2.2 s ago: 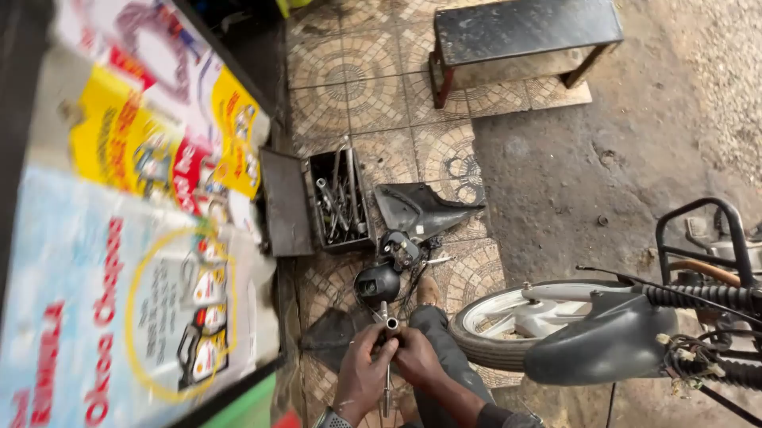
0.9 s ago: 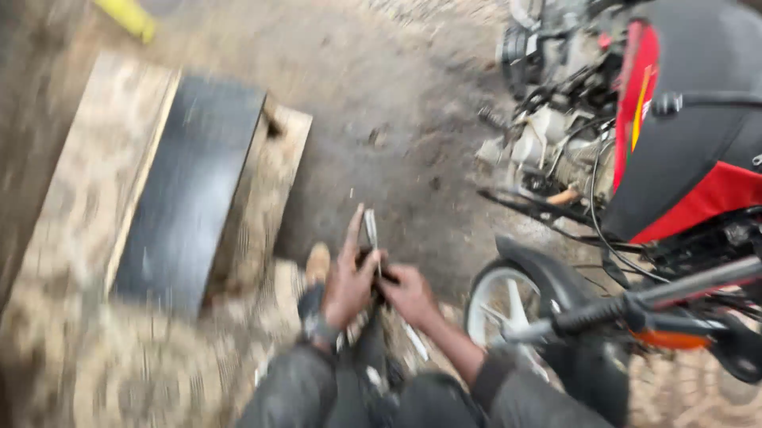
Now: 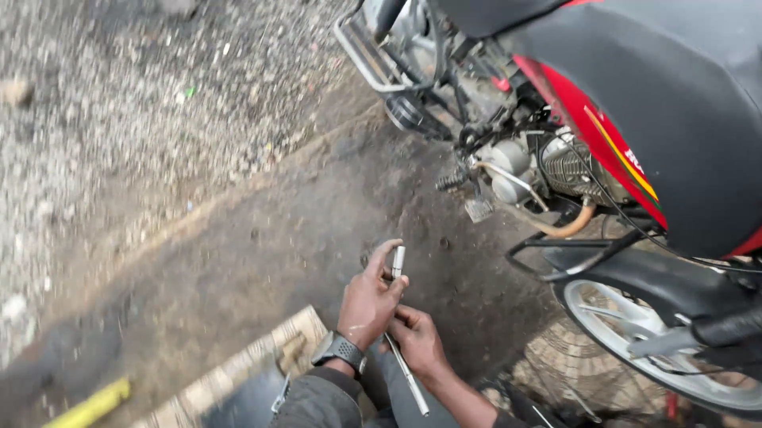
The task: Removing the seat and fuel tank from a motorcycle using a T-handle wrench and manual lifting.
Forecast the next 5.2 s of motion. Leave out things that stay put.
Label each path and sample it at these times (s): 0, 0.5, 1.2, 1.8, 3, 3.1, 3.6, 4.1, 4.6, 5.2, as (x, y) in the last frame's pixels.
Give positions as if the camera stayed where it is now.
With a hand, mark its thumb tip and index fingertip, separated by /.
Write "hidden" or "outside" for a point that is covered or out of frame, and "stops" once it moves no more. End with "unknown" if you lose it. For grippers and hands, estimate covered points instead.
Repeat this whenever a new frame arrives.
Y-shaped silver socket wrench: (388, 331) (365, 204) (349, 121) (373, 97) (389, 63) (390, 62) (388, 50) (390, 55) (389, 56) (386, 43)
left hand: (402, 278)/(400, 239) (403, 151)/(416, 125) (397, 87)/(413, 74) (416, 73)/(420, 61) (420, 39)/(429, 41) (423, 35)/(431, 39) (393, 22)/(385, 57) (404, 41)/(385, 65) (411, 61)/(394, 86) (412, 62)/(396, 82)
right hand: (381, 312)/(374, 324) (368, 196)/(364, 212) (346, 124)/(362, 132) (374, 89)/(384, 93) (396, 53)/(405, 51) (402, 54)/(407, 48) (405, 45)/(408, 61) (423, 104)/(398, 98) (416, 45)/(389, 55) outside/(346, 0)

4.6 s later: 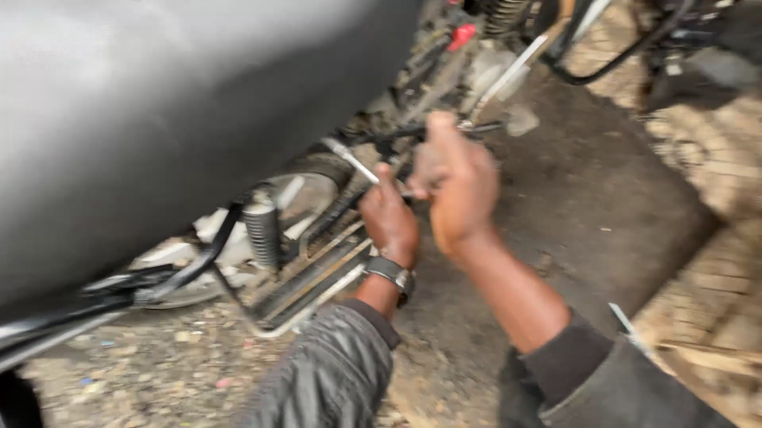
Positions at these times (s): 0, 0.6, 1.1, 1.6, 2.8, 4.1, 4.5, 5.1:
Y-shaped silver socket wrench: (396, 195) (389, 193) (389, 191) (381, 203) (376, 199) (380, 195) (380, 200) (378, 202)
left hand: (381, 169)/(409, 200) (385, 166)/(402, 197) (378, 162)/(381, 180) (366, 161)/(378, 184) (356, 157)/(367, 176) (353, 151)/(367, 170) stops
right hand: (440, 120)/(450, 173) (324, 233)/(344, 260) (352, 315)/(341, 294) (411, 233)/(413, 223) (403, 275)/(408, 233) (429, 242)/(448, 206) (405, 254)/(396, 189) (428, 261)/(440, 210)

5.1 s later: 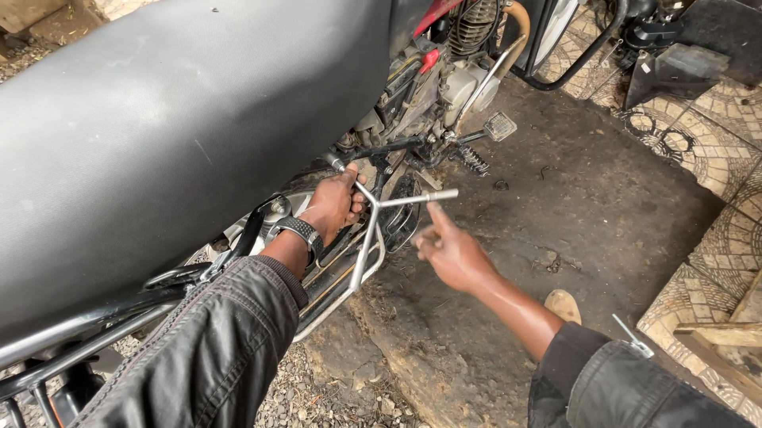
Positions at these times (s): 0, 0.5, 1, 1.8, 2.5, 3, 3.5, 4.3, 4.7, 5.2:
right hand: (423, 247)/(430, 204) (377, 280)/(344, 234) (426, 245)/(433, 195) (394, 282)/(363, 251) (388, 214)/(393, 217) (377, 214)/(395, 188) (366, 219)/(383, 197) (372, 272)/(363, 265) (402, 214)/(416, 198) (381, 241)/(359, 208)

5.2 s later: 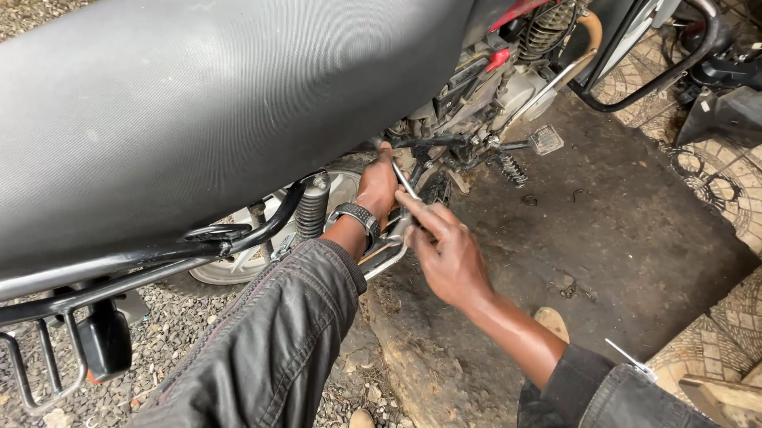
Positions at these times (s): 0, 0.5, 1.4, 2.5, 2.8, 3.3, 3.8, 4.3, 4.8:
Y-shaped silver socket wrench: (416, 200) (422, 198) (422, 203) (435, 209) (436, 219) (497, 279) (521, 286) (523, 299) (535, 301)
small metal seat bolt: hidden hidden hidden (381, 140) (374, 147) (410, 223) (424, 248) (425, 262) (430, 264)
left hand: (384, 145)/(404, 168) (381, 150)/(387, 150) (372, 139)/(383, 143) (379, 149)/(388, 148) (370, 150)/(391, 150) (407, 215)/(408, 223) (417, 233)/(413, 245) (417, 250)/(426, 243) (438, 269)/(444, 252)
right hand: (418, 234)/(402, 197) (410, 225)/(418, 221) (416, 209)/(412, 178) (432, 214)/(425, 186) (432, 226)/(424, 199) (483, 276)/(469, 259) (512, 281)/(489, 274) (516, 290)/(493, 283) (524, 291)/(503, 286)

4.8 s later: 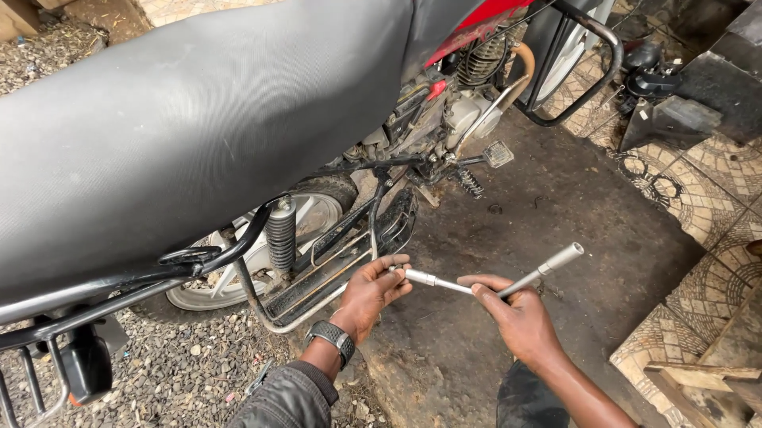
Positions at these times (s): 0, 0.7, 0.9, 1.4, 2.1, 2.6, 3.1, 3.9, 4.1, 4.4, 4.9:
Y-shaped silver socket wrench: (488, 295) (462, 288) (461, 290) (441, 260) (474, 274) (580, 297) (636, 290) (757, 216) outside (750, 145) (698, 129)
small metal seat bolt: (394, 270) (374, 247) (376, 251) (401, 256) (439, 264) hidden hidden hidden hidden hidden (700, 119)
left hand: (402, 274)/(408, 258) (375, 247)/(381, 236) (369, 253)/(380, 239) (407, 255)/(424, 227) (437, 265)/(450, 258) (545, 296)/(545, 281) (586, 297)/(572, 298) (670, 227)/(659, 222) (679, 161)/(681, 164) (680, 150)/(680, 149) (703, 118)/(700, 121)
right hand: (475, 286)/(459, 284) (447, 280)/(423, 273) (446, 282)/(425, 273) (419, 257)/(417, 248) (456, 272)/(457, 294) (548, 293)/(546, 286) (600, 288)/(604, 286) (713, 217)/(715, 225) (736, 172)/(742, 176) (717, 149)/(713, 154) (679, 138)/(682, 141)

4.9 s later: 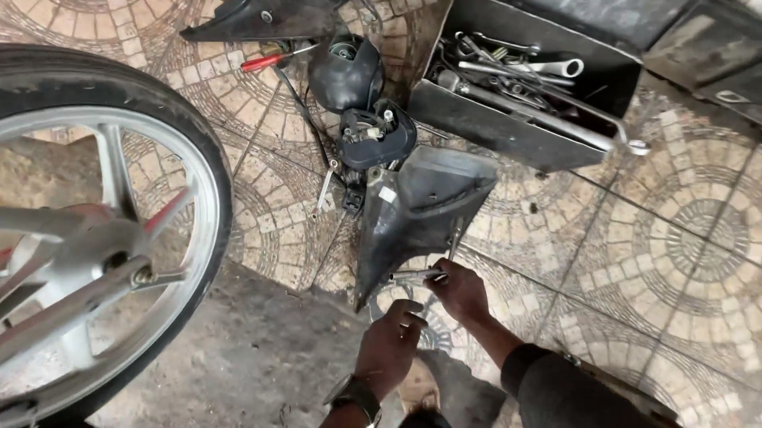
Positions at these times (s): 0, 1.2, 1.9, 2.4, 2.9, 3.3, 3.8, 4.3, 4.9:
Y-shaped silver socket wrench: (443, 273) (418, 331) (387, 418) (421, 303) (410, 254) (394, 250) stops
left hand: (415, 325)/(421, 312) (396, 357)/(390, 344) outside (366, 396)/(366, 365) (381, 358)/(386, 337) (367, 365)/(368, 346) (377, 374)/(378, 352) outside outside
right hand: (426, 281)/(434, 281) (405, 338)/(406, 330) (388, 411)/(373, 414) (429, 305)/(409, 310) (414, 255)/(399, 263) (404, 254)/(384, 255) (413, 277)/(403, 269) outside outside

